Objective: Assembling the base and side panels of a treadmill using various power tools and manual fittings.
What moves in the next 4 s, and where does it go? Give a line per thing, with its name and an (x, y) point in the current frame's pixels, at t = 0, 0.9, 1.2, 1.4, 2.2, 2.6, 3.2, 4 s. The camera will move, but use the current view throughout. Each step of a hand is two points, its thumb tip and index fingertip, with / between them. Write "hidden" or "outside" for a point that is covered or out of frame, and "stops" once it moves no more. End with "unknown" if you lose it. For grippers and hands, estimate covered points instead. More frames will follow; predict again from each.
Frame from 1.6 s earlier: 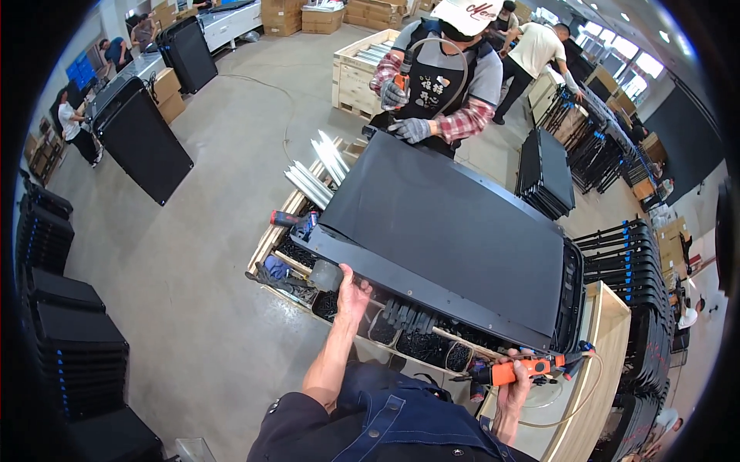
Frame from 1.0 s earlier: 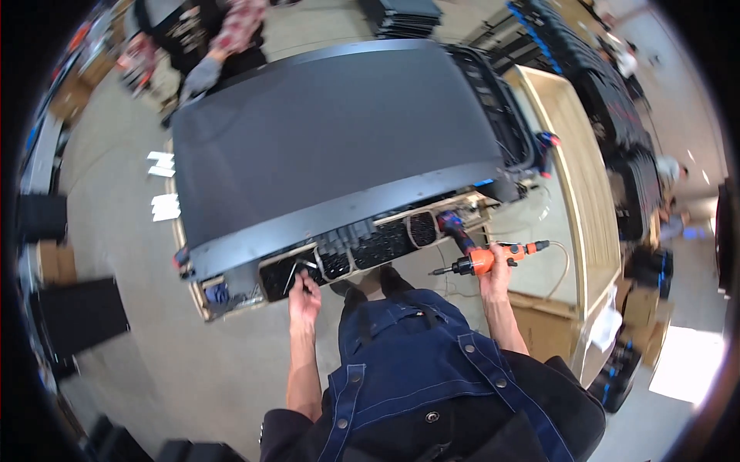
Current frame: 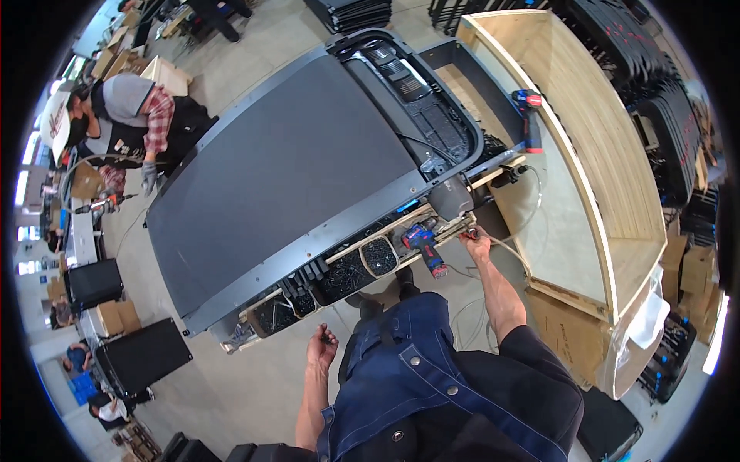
orange pneumatic screwdriver: (471, 233) (454, 238) stops
dark gray treadmill side rail: (303, 251) (303, 251) (303, 251) (308, 245) (292, 245) (285, 243) (281, 244) (287, 257)
left hand: (313, 329)/(320, 329) (262, 349)/(259, 347) (195, 350)/(176, 345) (202, 340)/(188, 332) (200, 340)/(194, 339) (201, 337)/(193, 334) (198, 339)/(191, 338) (204, 338)/(197, 338)
right hand: (463, 228)/(464, 226) (402, 287)/(401, 281) (280, 341)/(271, 323) (222, 333)/(224, 307) (204, 335)/(214, 312) stops

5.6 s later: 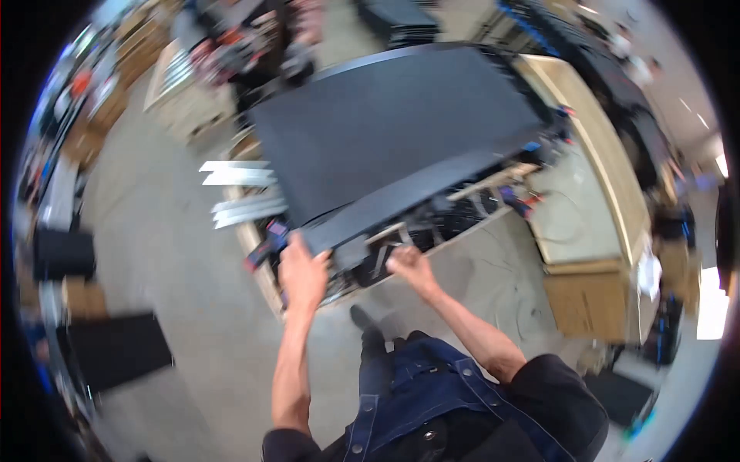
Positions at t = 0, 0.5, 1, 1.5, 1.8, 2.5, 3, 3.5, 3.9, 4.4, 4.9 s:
orange pneumatic screwdriver: (533, 200) (533, 200) (528, 211) (539, 208) (547, 208) (593, 193) (574, 158) (577, 135) (585, 123) (566, 108) (562, 109)
dark gray treadmill side rail: (422, 185) (413, 180) (402, 208) stops
handful of small black screws: hidden hidden hidden hidden hidden (469, 223) (501, 212) (537, 177) (544, 160) (543, 154) (547, 165)
left hand: (329, 251)/(307, 239) (303, 266)/(283, 241) (421, 289)/(415, 290) (459, 231)/(440, 225) (455, 237)/(446, 236) (463, 217)/(465, 214) (492, 200)/(498, 205) (528, 167)/(531, 172) (534, 146)/(538, 152) (529, 141)/(538, 144) (541, 157)/(543, 156)
right hand: (394, 256)/(398, 245) (540, 215)/(541, 217) (520, 213)/(523, 207) (523, 210)/(526, 207) (548, 206)/(549, 207) (603, 181)/(593, 175) (576, 151)/(569, 138) (577, 130)/(570, 121) (583, 121)/(578, 110) (559, 115)/(554, 101) (555, 120)/(551, 106)

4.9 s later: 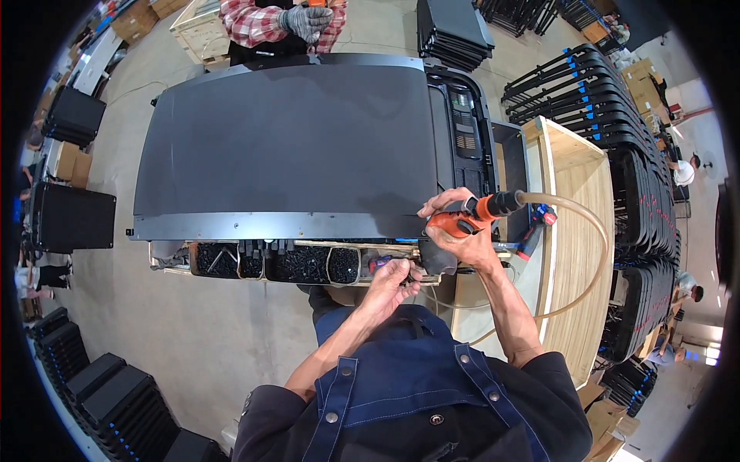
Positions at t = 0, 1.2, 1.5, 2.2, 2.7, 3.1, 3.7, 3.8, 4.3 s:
orange pneumatic screwdriver: (462, 221) (421, 260) (393, 258) (305, 235) (297, 223) (278, 228) (268, 222) (272, 222) (218, 235)
handful of small black screws: (408, 278) (337, 286) (322, 280) (317, 257) (277, 280) (264, 279) (239, 281) (235, 281) (215, 281)
left hand: (405, 263)/(416, 264) (331, 285)/(338, 278) (319, 273)/(325, 269) (309, 233)/(323, 246) (274, 266)/(290, 262) (255, 267)/(263, 269) (234, 277)/(248, 270) (237, 274)/(251, 273) (207, 271)/(222, 268)
right hand: (430, 231)/(438, 205) (412, 258)/(425, 224) (383, 248)/(402, 221) (284, 237)/(285, 212) (276, 231)/(280, 197) (266, 235)/(276, 195) (256, 225)/(261, 186) (258, 226)/(264, 186) (208, 236)/(219, 202)

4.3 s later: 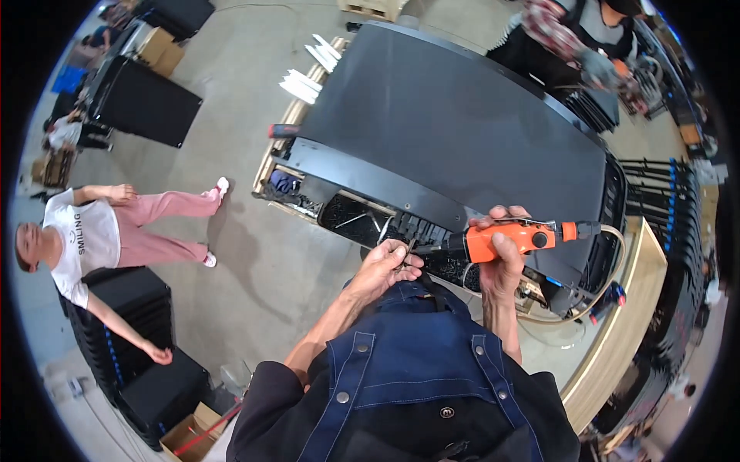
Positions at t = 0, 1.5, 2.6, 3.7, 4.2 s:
orange pneumatic screwdriver: (505, 240) (494, 227) (515, 241) (512, 240) (497, 224)
handful of small black screws: (404, 260) (424, 228) (427, 230) (417, 235) (428, 226)
left hand: (402, 247)/(412, 247) (423, 217)/(430, 222) (424, 218)/(434, 223) (421, 234)/(423, 233) (429, 225)/(434, 225)
right hand: (498, 237)/(513, 208) (479, 218)/(511, 195) (518, 227)/(537, 218) (512, 224)/(529, 211) (484, 214)/(514, 190)

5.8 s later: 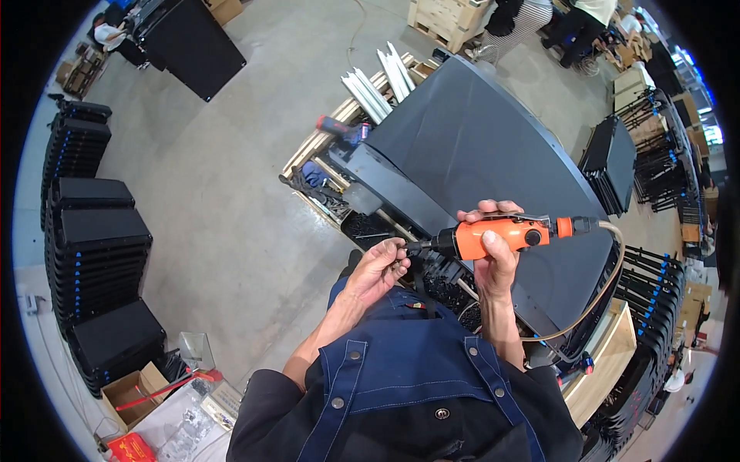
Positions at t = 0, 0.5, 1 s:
orange pneumatic screwdriver: (494, 237) (467, 205) (410, 162)
handful of small black screws: (399, 256) (377, 216) (368, 189)
left hand: (389, 244)/(400, 242) (374, 212)/(380, 213) (361, 174)/(375, 182)
right hand: (489, 235)/(501, 202) (464, 194)/(480, 177) (396, 156)/(426, 135)

